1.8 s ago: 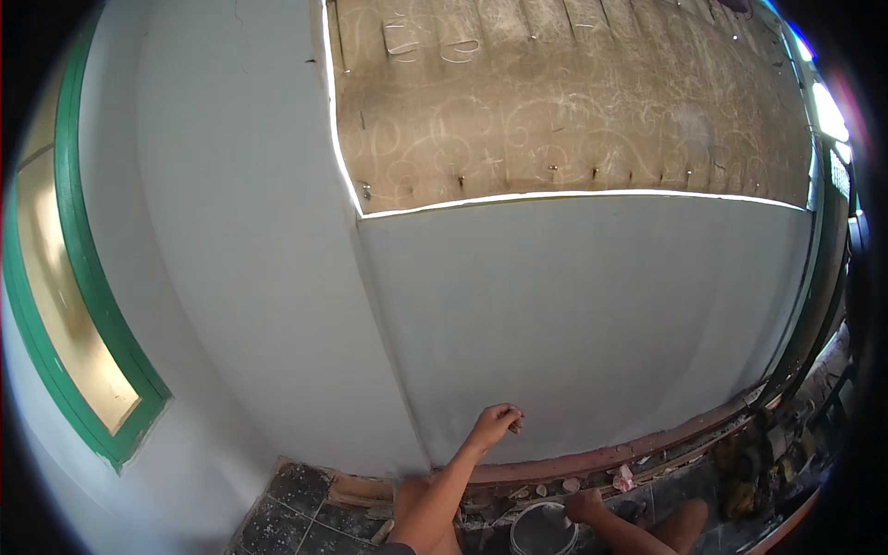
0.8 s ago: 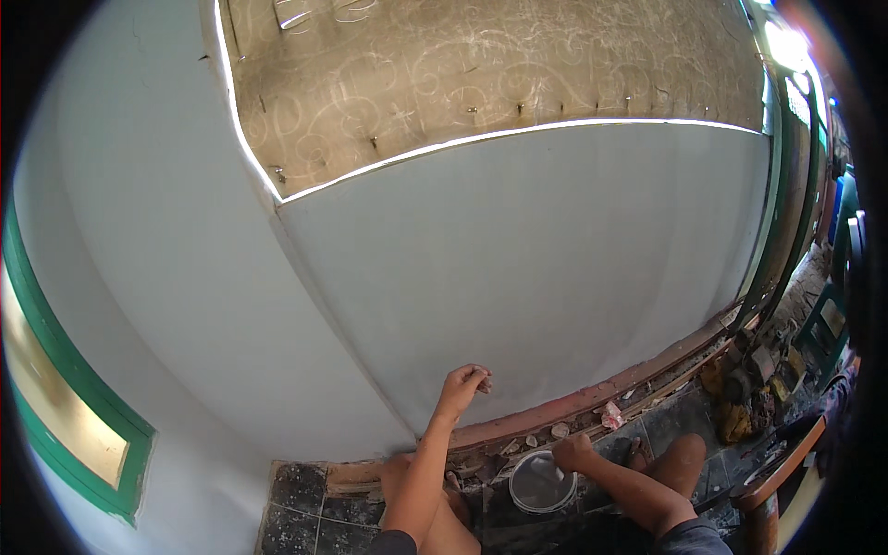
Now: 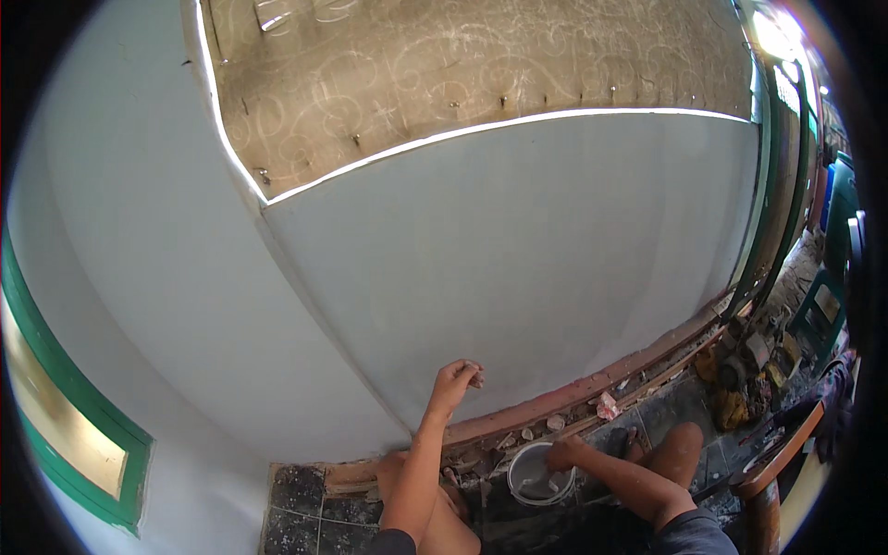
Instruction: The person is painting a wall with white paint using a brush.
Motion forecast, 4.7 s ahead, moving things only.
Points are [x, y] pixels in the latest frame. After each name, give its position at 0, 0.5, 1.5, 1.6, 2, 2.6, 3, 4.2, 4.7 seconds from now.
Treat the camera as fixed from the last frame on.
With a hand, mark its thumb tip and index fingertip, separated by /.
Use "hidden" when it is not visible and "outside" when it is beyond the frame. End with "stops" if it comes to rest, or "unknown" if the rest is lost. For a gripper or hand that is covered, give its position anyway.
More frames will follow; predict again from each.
wide paintbrush with red-tipped handle: [551, 479] [554, 471] [550, 466] [552, 459] [553, 471] [591, 454] [595, 464] [441, 445] [471, 430]
left hand: [475, 365]/[482, 370] [467, 361]/[475, 365] [472, 362]/[478, 367] [472, 363]/[479, 368] [472, 362]/[478, 367] [471, 361]/[478, 365] [465, 360]/[473, 365] [414, 356]/[416, 356] [420, 355]/[426, 364]
right hand: [556, 469]/[560, 466] [565, 454]/[565, 452] [557, 450]/[559, 448] [558, 446]/[560, 445] [557, 455]/[559, 454] [623, 441]/[628, 442] [615, 472]/[622, 469] [446, 455]/[450, 463] [473, 440]/[475, 448]

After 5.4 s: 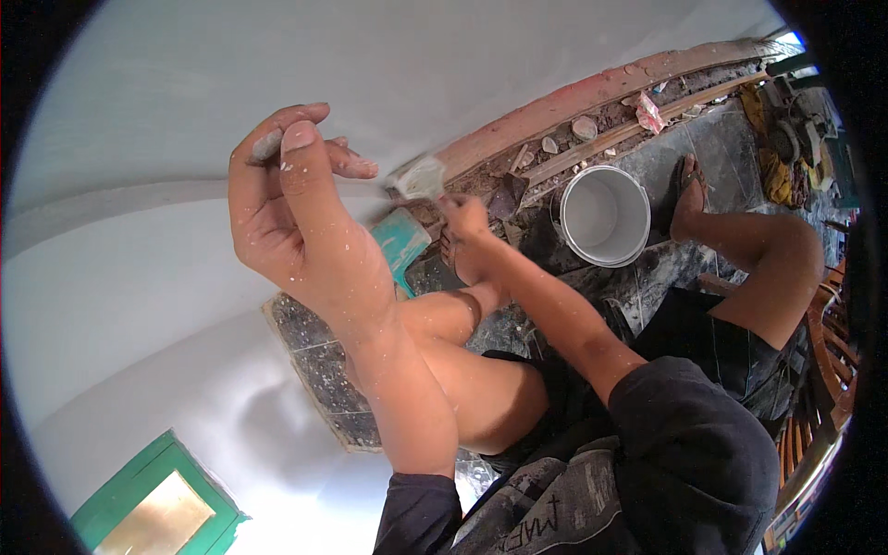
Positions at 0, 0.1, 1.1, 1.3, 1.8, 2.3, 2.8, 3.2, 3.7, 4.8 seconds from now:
wide paintbrush with red-tipped handle: [426, 182] [445, 169] [516, 140] [482, 124] [471, 167] [382, 215] [516, 136] [375, 214] [485, 125] [393, 209]
left hand: [296, 130]/[330, 132] [293, 132]/[327, 135] [278, 129]/[310, 125] [267, 135]/[299, 128] [254, 160]/[293, 149] [255, 153]/[267, 120] [243, 181]/[257, 140] [251, 169]/[264, 124] [232, 174]/[244, 135] [248, 219]/[235, 152]
right hand: [442, 195]/[445, 200] [458, 183]/[461, 189] [497, 157]/[480, 170] [468, 150]/[450, 160] [468, 196]/[451, 207] [397, 232]/[407, 239] [494, 163]/[474, 174] [390, 231]/[404, 238] [476, 153]/[455, 171] [407, 222]/[415, 236]

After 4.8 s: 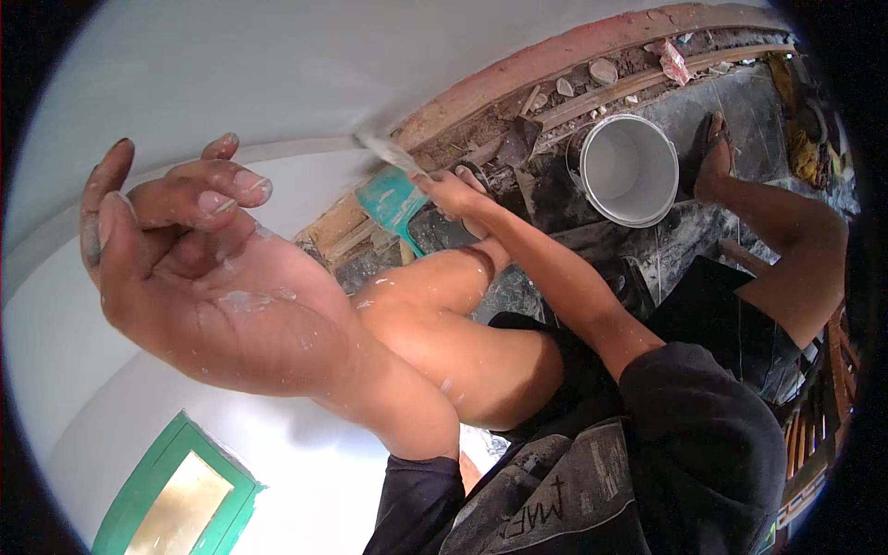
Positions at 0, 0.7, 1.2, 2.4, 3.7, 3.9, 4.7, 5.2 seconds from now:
wide paintbrush with red-tipped handle: [394, 155] [421, 130] [448, 110] [369, 159] [381, 129] [421, 97] [361, 137] [533, 42]
left hand: [144, 260]/[138, 151] [118, 229]/[140, 143] [109, 244]/[132, 151] [93, 223]/[123, 127] [109, 219]/[130, 145] [106, 231]/[125, 161] [117, 186]/[169, 150] [129, 234]/[140, 191]
right hand: [410, 170]/[420, 184] [436, 148]/[432, 168] [465, 133]/[456, 154] [385, 176]/[393, 192] [407, 150]/[423, 159] [447, 130]/[449, 148] [404, 157]/[415, 162] [504, 96]/[489, 107]

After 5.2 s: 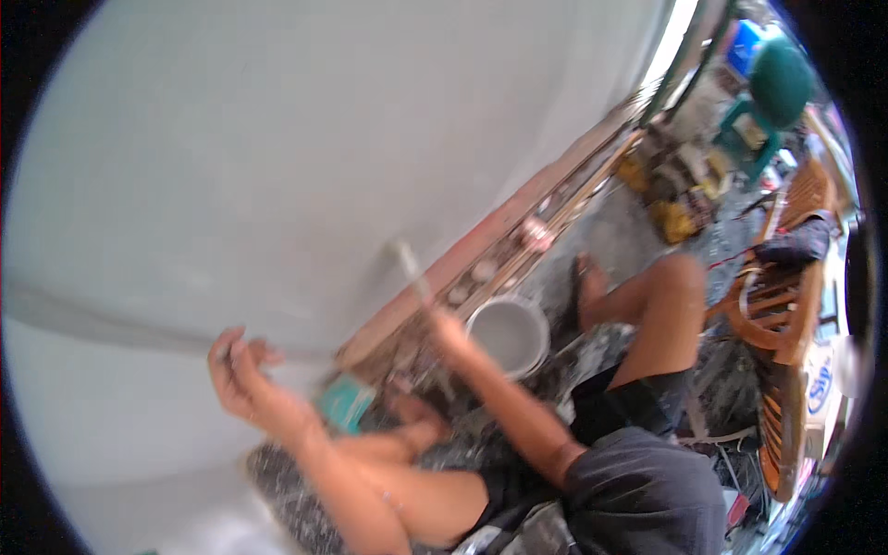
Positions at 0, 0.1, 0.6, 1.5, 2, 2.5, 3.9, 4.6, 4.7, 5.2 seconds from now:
wide paintbrush with red-tipped handle: [413, 273] [400, 279] [377, 311] [532, 312] [526, 339] [530, 342] [503, 336] [491, 337] hidden hidden
left hand: [208, 368]/[214, 352] [228, 361]/[232, 344] [255, 318]/[263, 307] [468, 252]/[467, 243] [473, 261]/[473, 251] [441, 268]/[444, 257] [406, 266]/[402, 261] [369, 255]/[362, 247] [361, 263]/[353, 251] [352, 262]/[341, 253]
right hand: [400, 319]/[394, 329] [391, 317]/[386, 322] [403, 320]/[413, 312] [559, 286]/[558, 276] [534, 310]/[531, 305] [528, 318]/[524, 314] [512, 338]/[521, 330] [504, 339]/[511, 333] [503, 339]/[508, 334] [484, 339]/[500, 324]

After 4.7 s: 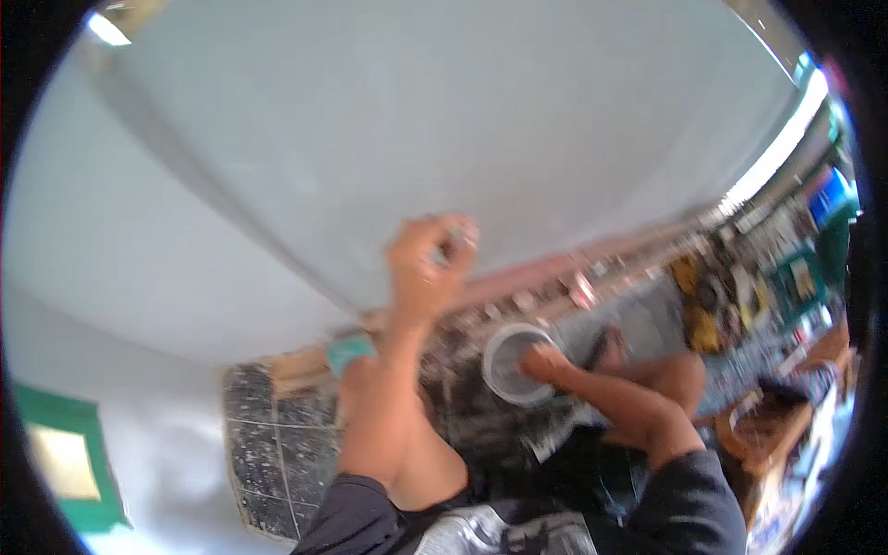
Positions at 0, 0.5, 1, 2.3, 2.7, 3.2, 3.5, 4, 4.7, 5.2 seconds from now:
wide paintbrush with red-tipped handle: hidden hidden hidden [550, 350] [556, 348] [535, 365] [521, 365] [531, 358] [536, 351] [535, 349]
left hand: [476, 238]/[475, 225] [468, 233]/[463, 222] [443, 238]/[441, 227] [477, 243]/[475, 235] [486, 250]/[487, 240] [477, 246]/[476, 238] [481, 256]/[482, 248] [489, 258]/[490, 249] [501, 264]/[501, 255] [495, 260]/[495, 251]
right hand: [528, 370]/[534, 369] [518, 358]/[537, 352] [504, 332]/[510, 322] [551, 345]/[556, 340] [560, 347]/[562, 336] [530, 364]/[539, 357] [525, 373]/[531, 368] [541, 357]/[550, 354] stops

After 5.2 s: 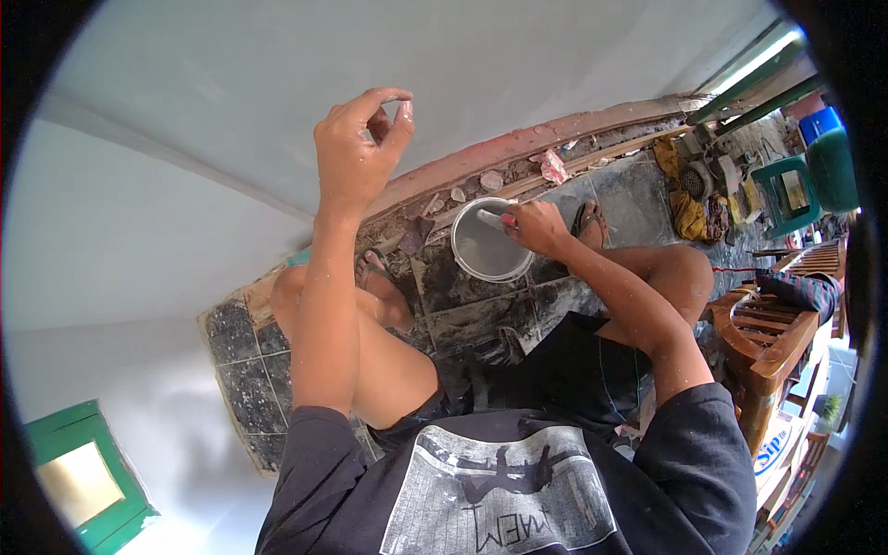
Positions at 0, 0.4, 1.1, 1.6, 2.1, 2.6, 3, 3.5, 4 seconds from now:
wide paintbrush with red-tipped handle: [497, 222] [489, 241] [488, 241] [488, 234] [489, 223] [487, 216] [488, 226] [481, 219] [480, 218]
left hand: [408, 108]/[407, 99] [410, 109]/[407, 100] [409, 108]/[408, 98] [420, 117]/[420, 108] [435, 119]/[433, 111] [430, 119]/[427, 111] [412, 113]/[407, 105] [404, 114]/[401, 104] [403, 117]/[402, 107]
right hand: [509, 228]/[514, 220] [505, 246]/[510, 238] [506, 244]/[508, 240] [499, 246]/[507, 244] [502, 240]/[506, 237] [499, 235]/[510, 230] [496, 239]/[503, 234] [499, 238]/[504, 238] [488, 237]/[495, 234]

